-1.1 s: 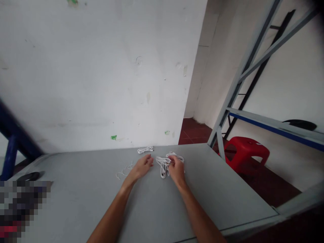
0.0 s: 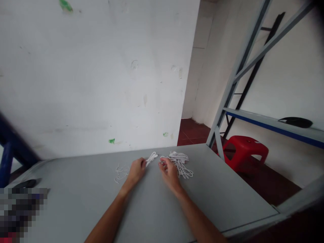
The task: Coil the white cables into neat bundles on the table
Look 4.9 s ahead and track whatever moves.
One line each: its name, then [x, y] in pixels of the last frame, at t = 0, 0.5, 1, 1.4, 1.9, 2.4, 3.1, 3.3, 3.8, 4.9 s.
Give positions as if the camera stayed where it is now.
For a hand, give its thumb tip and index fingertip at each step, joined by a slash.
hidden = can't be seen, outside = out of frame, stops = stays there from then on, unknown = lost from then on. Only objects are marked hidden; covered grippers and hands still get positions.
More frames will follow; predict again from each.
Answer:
white cable: [151, 159] [156, 165] [155, 172] [157, 167] [156, 166] [156, 169] [153, 172] [154, 173] [153, 170] [168, 159]
left hand: [146, 161]/[147, 165] [152, 169]/[152, 172] [151, 172]/[153, 176] [153, 170]/[152, 175] [155, 170]/[154, 176] [153, 171]/[154, 174] [151, 175]/[154, 177] [151, 173]/[153, 175] [148, 170]/[147, 172] [121, 166]/[120, 167]
right hand: [159, 163]/[159, 160] [156, 165]/[154, 166] [154, 167]/[155, 173] [156, 165]/[156, 167] [156, 165]/[153, 164] [155, 166]/[154, 168] [151, 168]/[153, 173] [153, 167]/[153, 173] [153, 169]/[153, 172] [169, 160]/[168, 157]

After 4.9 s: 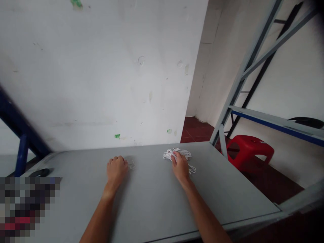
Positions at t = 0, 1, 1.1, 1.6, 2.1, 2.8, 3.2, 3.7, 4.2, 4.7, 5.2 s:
white cable: [171, 155] [177, 158] [177, 158] [177, 158] [177, 158] [177, 158] [177, 158] [175, 154] [174, 154] [153, 170] [141, 158]
left hand: [126, 160]/[125, 161] [145, 194]/[143, 175] [144, 196]/[142, 176] [145, 196]/[142, 176] [144, 196]/[142, 176] [145, 196]/[142, 176] [144, 195]/[143, 179] [151, 177]/[151, 179] [152, 169]/[153, 166] [150, 164]/[153, 170] [137, 160]/[137, 162]
right hand: [172, 156]/[171, 153] [155, 188]/[156, 172] [155, 191]/[157, 173] [155, 192]/[157, 174] [155, 192]/[157, 174] [155, 192]/[157, 174] [156, 190]/[157, 175] [175, 162]/[172, 155] [175, 155]/[174, 153] [160, 165]/[161, 171] [183, 154]/[184, 162]

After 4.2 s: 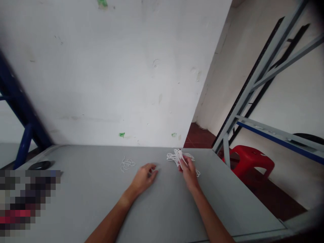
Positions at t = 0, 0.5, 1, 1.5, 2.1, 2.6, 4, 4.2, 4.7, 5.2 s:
white cable: [180, 158] [158, 172] [147, 159] [132, 160] [147, 188] [149, 184] [151, 179] [151, 177] [147, 171] [154, 173]
left hand: [157, 171]/[157, 168] [156, 166]/[157, 173] [142, 161]/[142, 162] [120, 154]/[121, 156] [140, 164]/[137, 168] [146, 173]/[143, 175] [140, 175]/[139, 176] [146, 166]/[142, 170] [142, 157]/[141, 160] [145, 160]/[145, 162]
right hand: [181, 160]/[180, 157] [166, 168]/[166, 174] [190, 159]/[190, 167] [204, 162]/[199, 167] [177, 166]/[175, 172] [161, 178]/[156, 170] [169, 178]/[170, 177] [157, 172]/[161, 171] [170, 161]/[167, 165] [166, 164]/[162, 169]

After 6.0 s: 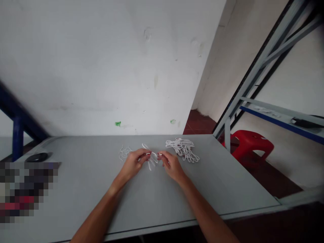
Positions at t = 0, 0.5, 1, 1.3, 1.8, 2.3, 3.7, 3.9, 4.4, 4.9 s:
white cable: [151, 158] [152, 159] [153, 173] [152, 172] [137, 160] [127, 147] [145, 179] [145, 181] [150, 169] [151, 170]
left hand: [149, 156]/[152, 155] [149, 156]/[152, 155] [150, 155]/[150, 160] [148, 153]/[147, 161] [127, 142]/[131, 150] [109, 144]/[113, 146] [141, 171]/[139, 167] [136, 179]/[137, 173] [149, 160]/[145, 164] [147, 153]/[146, 159]
right hand: [161, 156]/[156, 156] [161, 156]/[156, 155] [162, 152]/[159, 156] [163, 151]/[161, 155] [160, 165]/[163, 165] unknown

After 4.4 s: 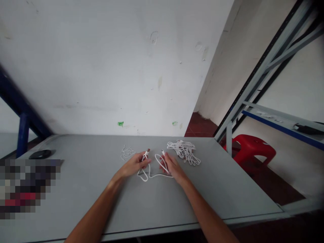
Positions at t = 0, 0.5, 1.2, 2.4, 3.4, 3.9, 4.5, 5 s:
white cable: [152, 169] [153, 171] [151, 172] [142, 154] [159, 164] [158, 165] [153, 162] [153, 161]
left hand: [151, 160]/[147, 164] [149, 154]/[147, 160] [148, 152]/[146, 159] [139, 146]/[133, 146] [163, 165]/[163, 166] [161, 160]/[160, 168] [156, 155]/[156, 162] [156, 153]/[157, 159]
right hand: [165, 153]/[161, 161] [152, 185]/[153, 169] [156, 171]/[157, 173] [161, 158]/[161, 162] [162, 154]/[161, 152] [158, 158]/[158, 161] [153, 164]/[147, 157] [147, 172]/[149, 154]

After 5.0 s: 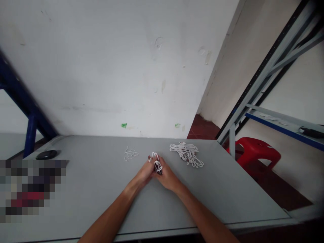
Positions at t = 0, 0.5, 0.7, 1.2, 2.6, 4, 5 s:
white cable: [156, 163] [160, 164] [163, 161] [159, 163] [156, 164] [163, 158] [163, 157]
left hand: [159, 155]/[160, 161] [162, 161]/[162, 162] [162, 168]/[163, 157] [158, 158]/[158, 163] [157, 159]/[157, 164] [127, 159]/[126, 164] [129, 160]/[128, 163]

